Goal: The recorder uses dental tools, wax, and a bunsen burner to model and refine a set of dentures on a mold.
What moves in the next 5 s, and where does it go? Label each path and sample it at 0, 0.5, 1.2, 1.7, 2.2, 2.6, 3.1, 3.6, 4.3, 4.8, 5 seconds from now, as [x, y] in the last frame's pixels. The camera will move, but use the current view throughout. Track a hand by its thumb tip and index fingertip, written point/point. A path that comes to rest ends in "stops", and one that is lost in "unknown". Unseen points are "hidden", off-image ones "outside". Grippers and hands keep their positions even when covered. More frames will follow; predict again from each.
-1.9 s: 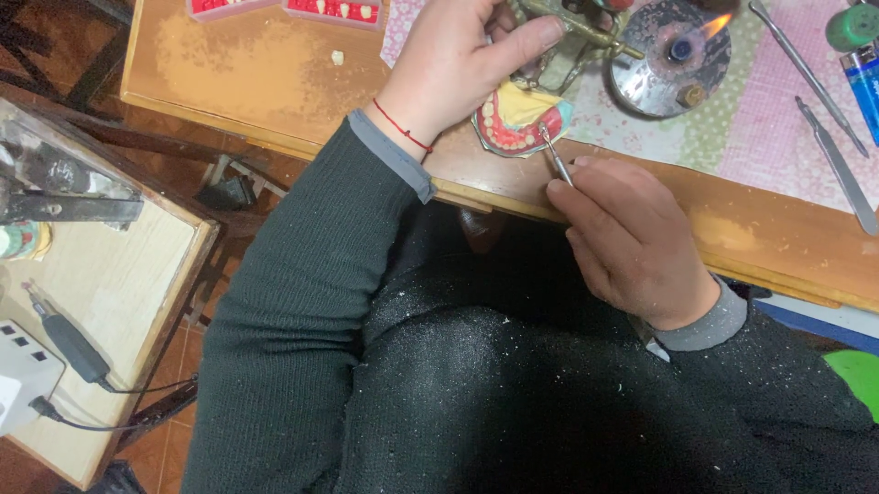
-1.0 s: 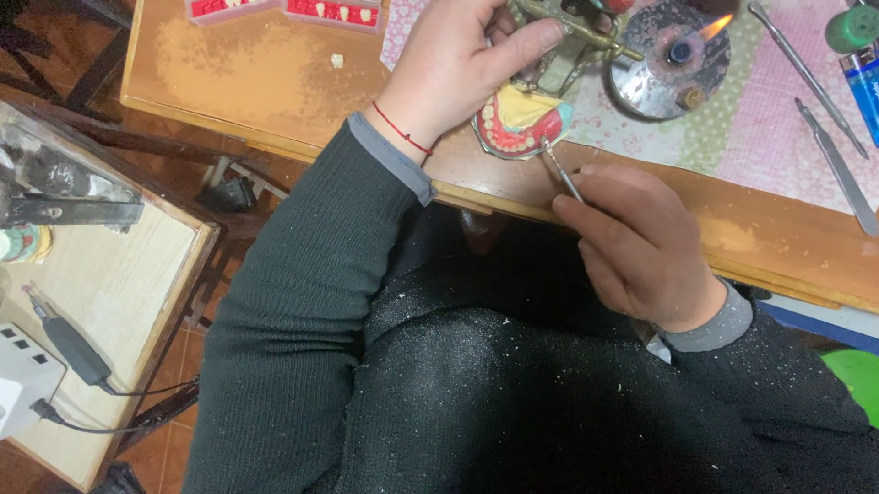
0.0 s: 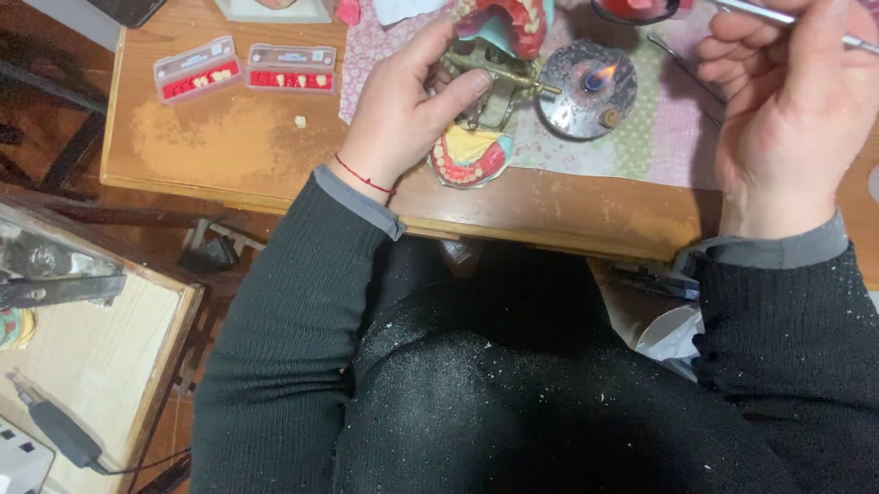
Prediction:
metal wax spatula: [783, 19] [759, 19] [763, 24] [669, 112] [573, 169] [581, 165] [570, 176] [565, 176] [559, 165] [563, 165] [651, 117]
brass articulator with upper and lower denture molds: [488, 88] [488, 88] [489, 89] [483, 100] [486, 103] [484, 102] stops
left hand: [484, 85]/[469, 16] [485, 86]/[472, 21] [486, 84]/[476, 20] [481, 80]/[474, 25] [482, 85]/[475, 49] [481, 86]/[476, 52] [480, 87]/[476, 54] [481, 87]/[472, 56] [482, 88]/[472, 55] [480, 87]/[475, 53] [480, 85]/[472, 33]
right hand: [823, 45]/[754, 47] [811, 31]/[746, 42] [819, 24]/[747, 40] [752, 101]/[693, 124] [612, 150]/[575, 155] [619, 151]/[584, 159] [612, 157]/[577, 168] [606, 163]/[572, 167] [598, 151]/[564, 156] [607, 147]/[568, 158] [724, 102]/[657, 120]

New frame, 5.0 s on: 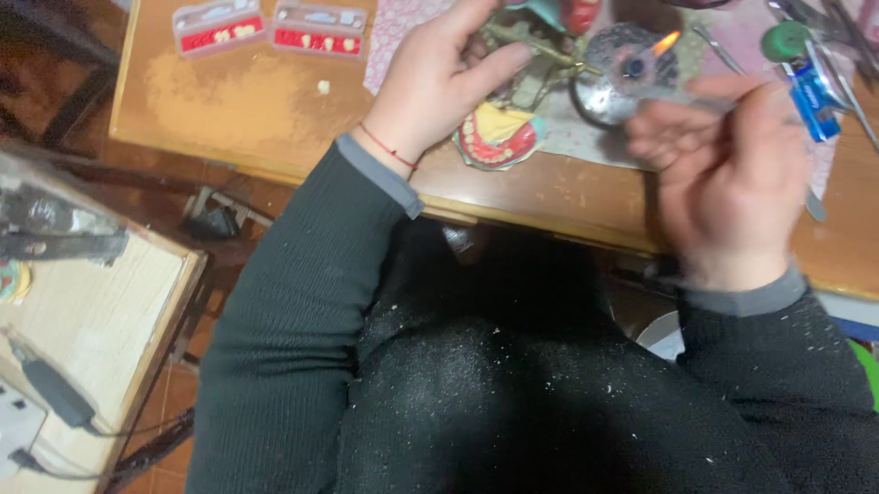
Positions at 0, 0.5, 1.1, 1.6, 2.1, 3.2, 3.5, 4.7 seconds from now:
metal wax spatula: [707, 103] [626, 133] [842, 23] [843, 46] [727, 115] [722, 134] stops
left hand: [524, 57]/[521, 1] [520, 55]/outside [526, 61]/outside [525, 59]/outside [496, 27]/outside [372, 114]/[368, 118] [513, 262]/[512, 249] [497, 225]/[466, 209]
right hand: [783, 94]/[707, 109] [667, 119]/[620, 128] [870, 71]/[799, 72] outside/[829, 65] [747, 127]/[744, 116] [617, 220]/[614, 218] [530, 248]/[511, 253] [497, 242]/[490, 215]

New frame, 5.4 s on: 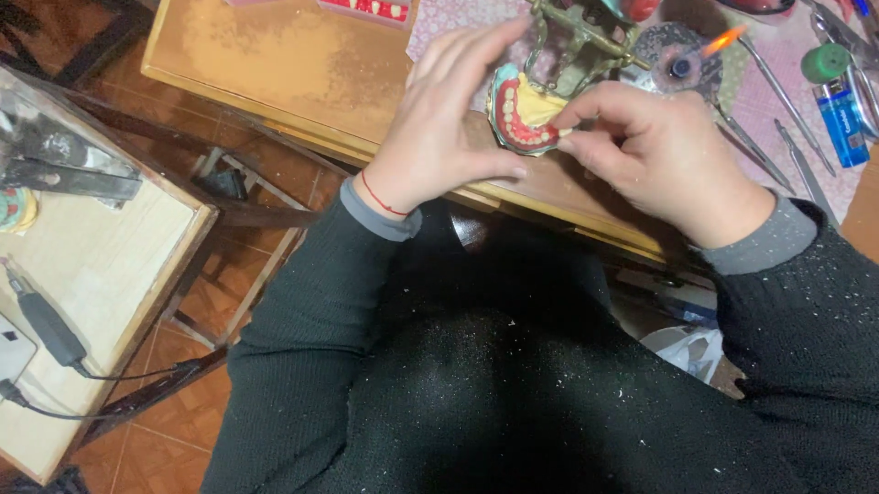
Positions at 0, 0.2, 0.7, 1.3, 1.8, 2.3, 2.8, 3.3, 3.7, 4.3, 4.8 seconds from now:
left hand: [526, 168]/[510, 33] [526, 175]/[531, 34] stops
right hand: [567, 145]/[567, 124] [558, 141]/[557, 125] [558, 140]/[554, 129] [560, 139]/[551, 128] [558, 143]/[551, 122] [556, 137]/[549, 128] stops

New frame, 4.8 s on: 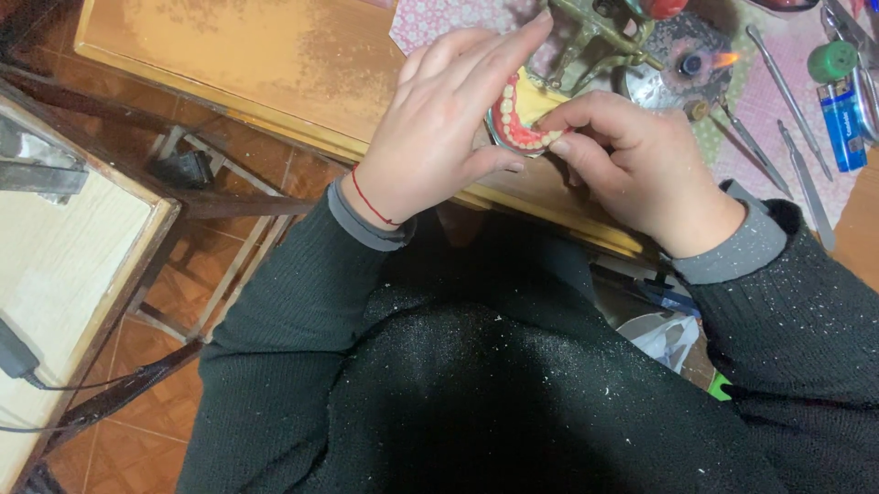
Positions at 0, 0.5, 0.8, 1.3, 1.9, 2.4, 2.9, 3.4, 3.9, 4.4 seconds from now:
metal wax spatula: [753, 148] [753, 148] [753, 148] [753, 148] [786, 158] [808, 165] [841, 166] [817, 130] [816, 127] [810, 122]
brass articulator with upper and lower denture molds: [577, 52] [577, 52] [577, 52] [577, 52] [577, 52] [577, 52] [580, 43] [583, 68] [554, 127] [541, 157]
small ivory artificial tooth: [555, 134] [556, 132] [556, 136] [558, 137] [612, 145] [612, 145] [612, 145] [612, 145] [585, 218] [558, 224]
left hand: [517, 170]/[534, 32] [518, 169]/[536, 30] [520, 170]/[538, 31] [522, 172]/[545, 27] [541, 176]/[538, 7] [627, 57]/outside [689, 27]/outside [705, 23]/outside [673, 73]/outside [663, 107]/[678, 59]
right hand: [555, 141]/[547, 131] [556, 146]/[552, 123] [554, 146]/[552, 128] [555, 148]/[549, 130] [744, 130]/[782, 137] [802, 177]/[823, 180] [814, 171]/[852, 139] [858, 117]/[809, 105] [856, 113]/[804, 90] [847, 115]/[792, 91]

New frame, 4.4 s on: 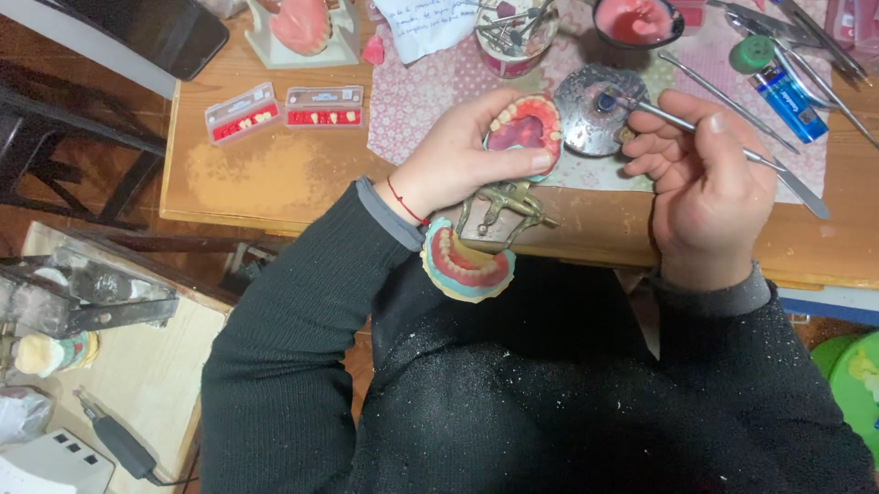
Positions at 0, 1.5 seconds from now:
metal wax spatula: [694, 129] [646, 194]
brass articulator with upper and lower denture molds: [497, 203] [483, 214]
small ivory artificial tooth: [488, 270] [467, 268]
left hand: [541, 160]/[552, 115] [538, 170]/[552, 134]
right hand: [718, 118]/[670, 107] [614, 172]/[634, 186]

